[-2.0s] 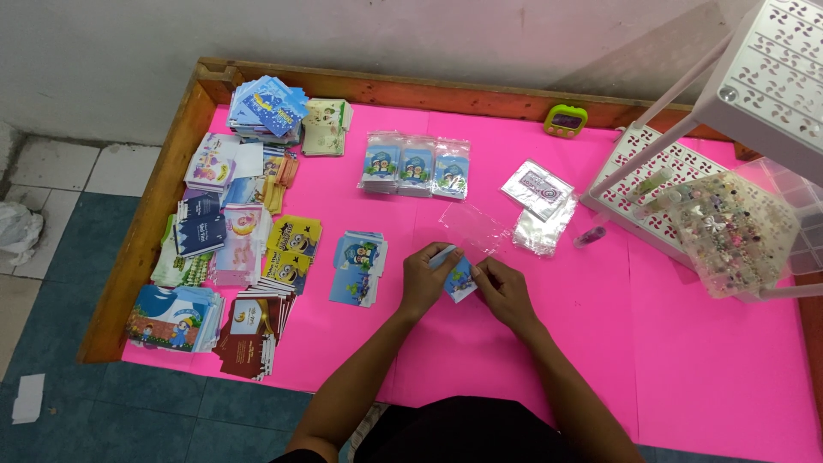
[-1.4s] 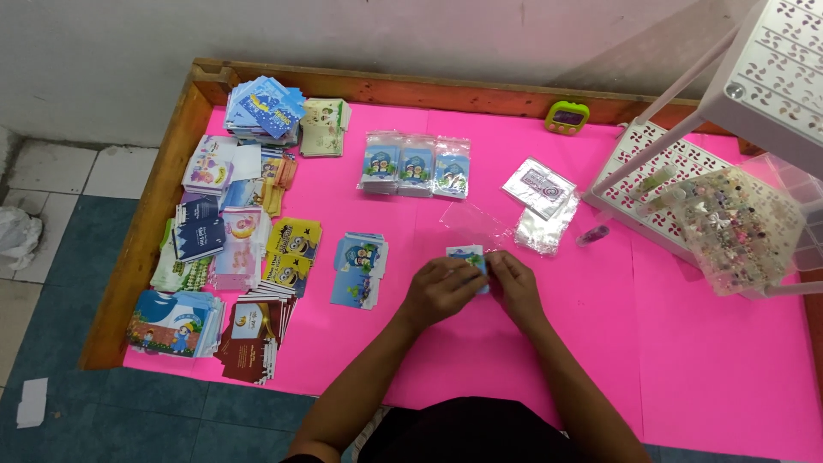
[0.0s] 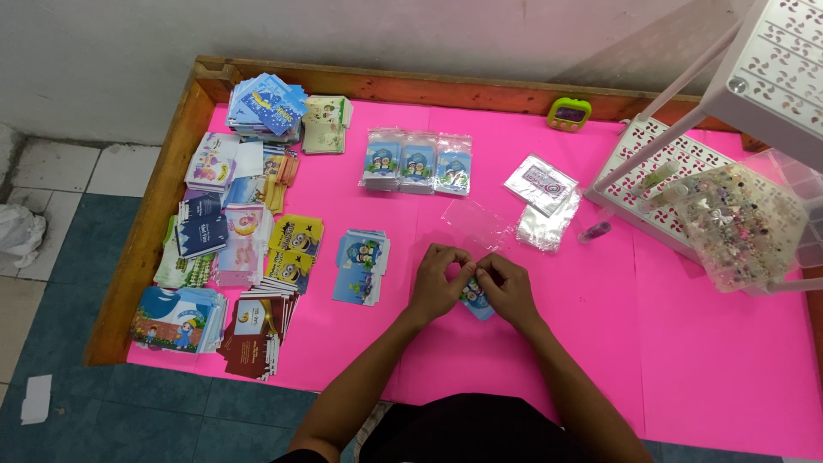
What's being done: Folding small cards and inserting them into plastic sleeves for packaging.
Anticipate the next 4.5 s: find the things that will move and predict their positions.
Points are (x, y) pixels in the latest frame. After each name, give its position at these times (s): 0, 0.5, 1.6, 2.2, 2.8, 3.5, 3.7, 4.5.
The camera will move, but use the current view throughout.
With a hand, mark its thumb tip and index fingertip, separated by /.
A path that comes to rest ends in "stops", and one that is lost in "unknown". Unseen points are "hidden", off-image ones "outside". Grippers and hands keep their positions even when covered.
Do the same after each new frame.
blue cartoon card envelope: (475, 295) (460, 268) (483, 256) (478, 250) (480, 258) (481, 264) (484, 264) (491, 268)
clear plastic sleeve: (477, 225) (477, 225) (477, 225) (477, 225) (477, 225) (476, 225) (474, 250) (485, 250)
left hand: (471, 263)/(471, 266) (442, 243)/(442, 243) (464, 256)/(465, 248) (458, 254)/(459, 250) (449, 238)/(439, 234) (465, 216)/(465, 212) (478, 260)/(481, 259) (486, 272)/(488, 268)
right hand: (479, 271)/(474, 275) (488, 274)/(488, 279) (474, 273)/(495, 239) (481, 270)/(502, 238) (495, 260)/(502, 245) (497, 253)/(501, 248) (497, 253)/(519, 231) (513, 247)/(508, 239)

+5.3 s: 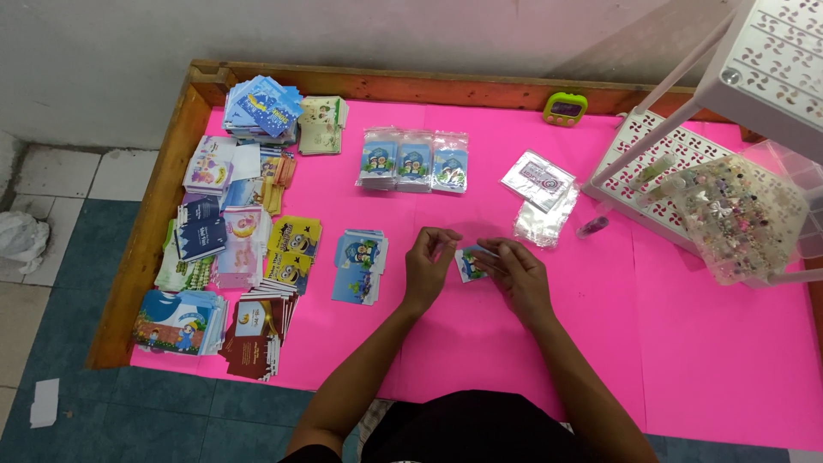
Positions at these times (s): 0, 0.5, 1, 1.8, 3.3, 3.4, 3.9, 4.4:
blue cartoon card envelope: (473, 264) (477, 263) (476, 264) (490, 257) (482, 260) (482, 260) (473, 250) (471, 247)
clear plastic sleeve: (468, 242) (459, 226) (445, 225) (442, 231) (454, 234) (453, 234) (453, 227) (461, 234)
left hand: (454, 242)/(449, 242) (453, 235)/(449, 224) (444, 231)/(436, 223) (447, 235)/(424, 222) (465, 244)/(448, 226) (465, 245)/(450, 226) (455, 238)/(437, 218) (466, 248)/(449, 222)
right hand: (502, 248)/(490, 239) (490, 258)/(494, 235) (475, 275)/(476, 247) (492, 255)/(499, 241) (492, 254)/(495, 243) (492, 255)/(493, 244) (483, 260)/(485, 249) (484, 258)/(487, 248)

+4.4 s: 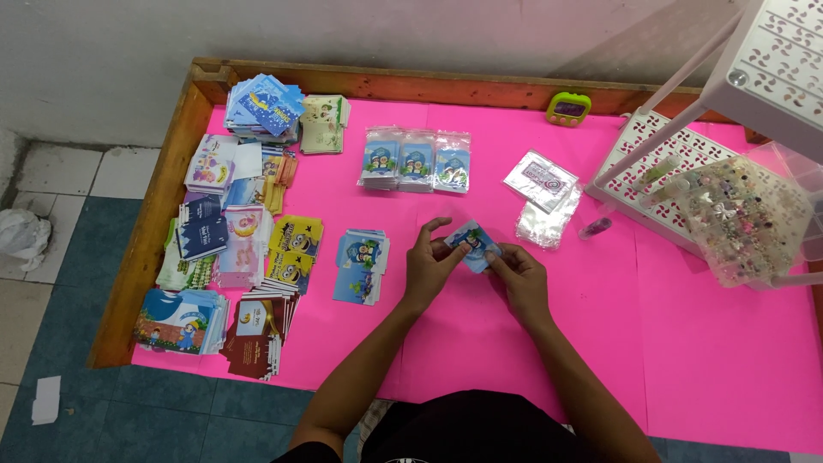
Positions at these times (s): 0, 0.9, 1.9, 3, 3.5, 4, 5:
blue cartoon card envelope: (473, 246) (479, 239) (477, 243) (476, 285) (470, 283) (454, 237) (487, 246)
clear plastic sleeve: (463, 233) (479, 239) (480, 245) (481, 294) (477, 292) (462, 236) (490, 237)
left hand: (468, 247)/(451, 221) (470, 244)/(465, 245) (468, 242)/(460, 228) (476, 259)/(475, 258) (467, 251)/(468, 250) (433, 228)/(431, 228) (483, 259)/(475, 253)
right hand: (486, 257)/(489, 247) (493, 255)/(496, 249) (491, 258)/(496, 248) (482, 269)/(479, 267) (488, 277)/(487, 283) (474, 267)/(479, 267) (499, 249)/(491, 252)

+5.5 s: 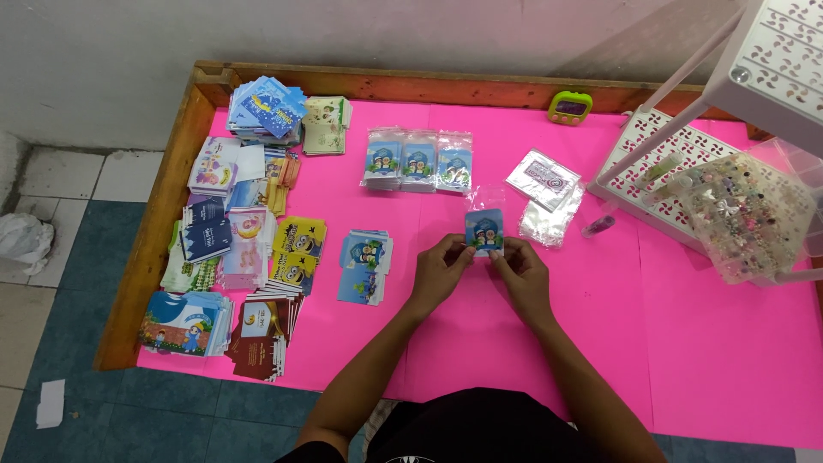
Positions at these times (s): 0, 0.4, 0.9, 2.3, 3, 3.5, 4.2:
blue cartoon card envelope: (485, 233) (493, 239) (481, 229) (451, 168) stops
clear plastic sleeve: (485, 223) (494, 230) (481, 220) (451, 161) stops
left hand: (470, 249)/(472, 244) (476, 250)/(479, 243) (464, 243)/(459, 235) (463, 251)/(459, 244) (464, 251)/(460, 245) (458, 249)/(458, 245) (394, 253)/(373, 248)
right hand: (491, 254)/(496, 241) (486, 262)/(502, 238) (493, 253)/(505, 237) (444, 195)/(468, 164) (441, 194)/(466, 167) (471, 249)/(474, 233) (471, 276)/(473, 262)

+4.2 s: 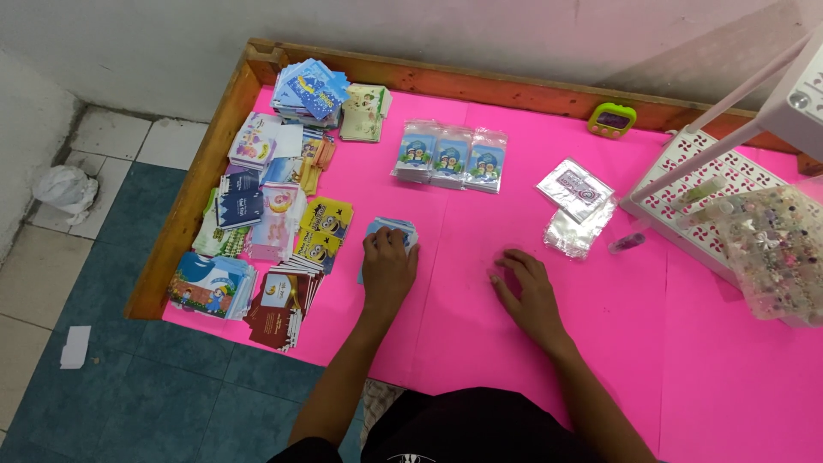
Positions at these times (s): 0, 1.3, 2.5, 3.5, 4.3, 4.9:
unfolded blue card with white back: (388, 247) (496, 259) stops
small purple glue stick: (628, 242) (628, 242) (525, 310) (534, 271) (532, 300) (514, 313)
left hand: (418, 244)/(399, 236) (498, 266)/(492, 251) (500, 275)/(502, 258) (499, 275)/(506, 272) stops
right hand: (493, 276)/(497, 262) (558, 255)/(565, 258) (517, 307)/(522, 296) (525, 269)/(530, 260) (523, 301)/(529, 290) (504, 313)/(505, 301)

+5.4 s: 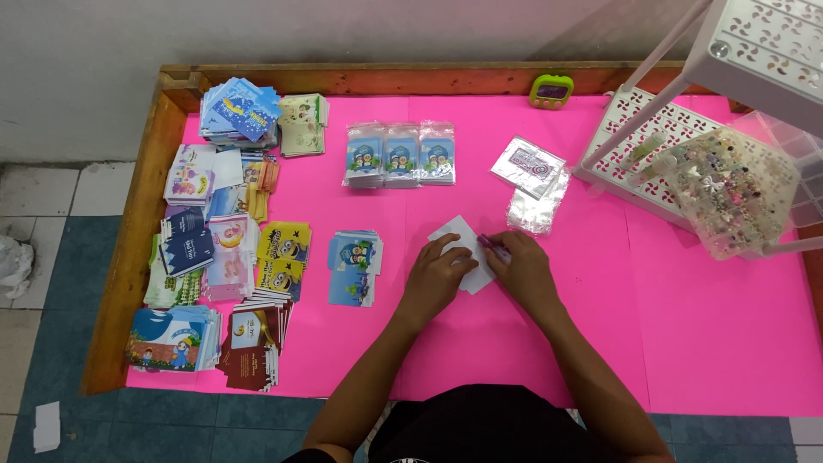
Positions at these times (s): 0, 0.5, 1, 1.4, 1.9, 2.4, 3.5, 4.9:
small purple glue stick: (495, 248) (493, 247) (495, 296) (514, 282) (508, 269) (500, 254) (503, 291) (508, 283)
right hand: (486, 252)/(490, 242) (484, 252)/(489, 242) (489, 300)/(487, 289) (506, 284)/(510, 276) (500, 273)/(505, 264) (492, 259)/(497, 248) (495, 295)/(495, 285) (498, 290)/(504, 279)

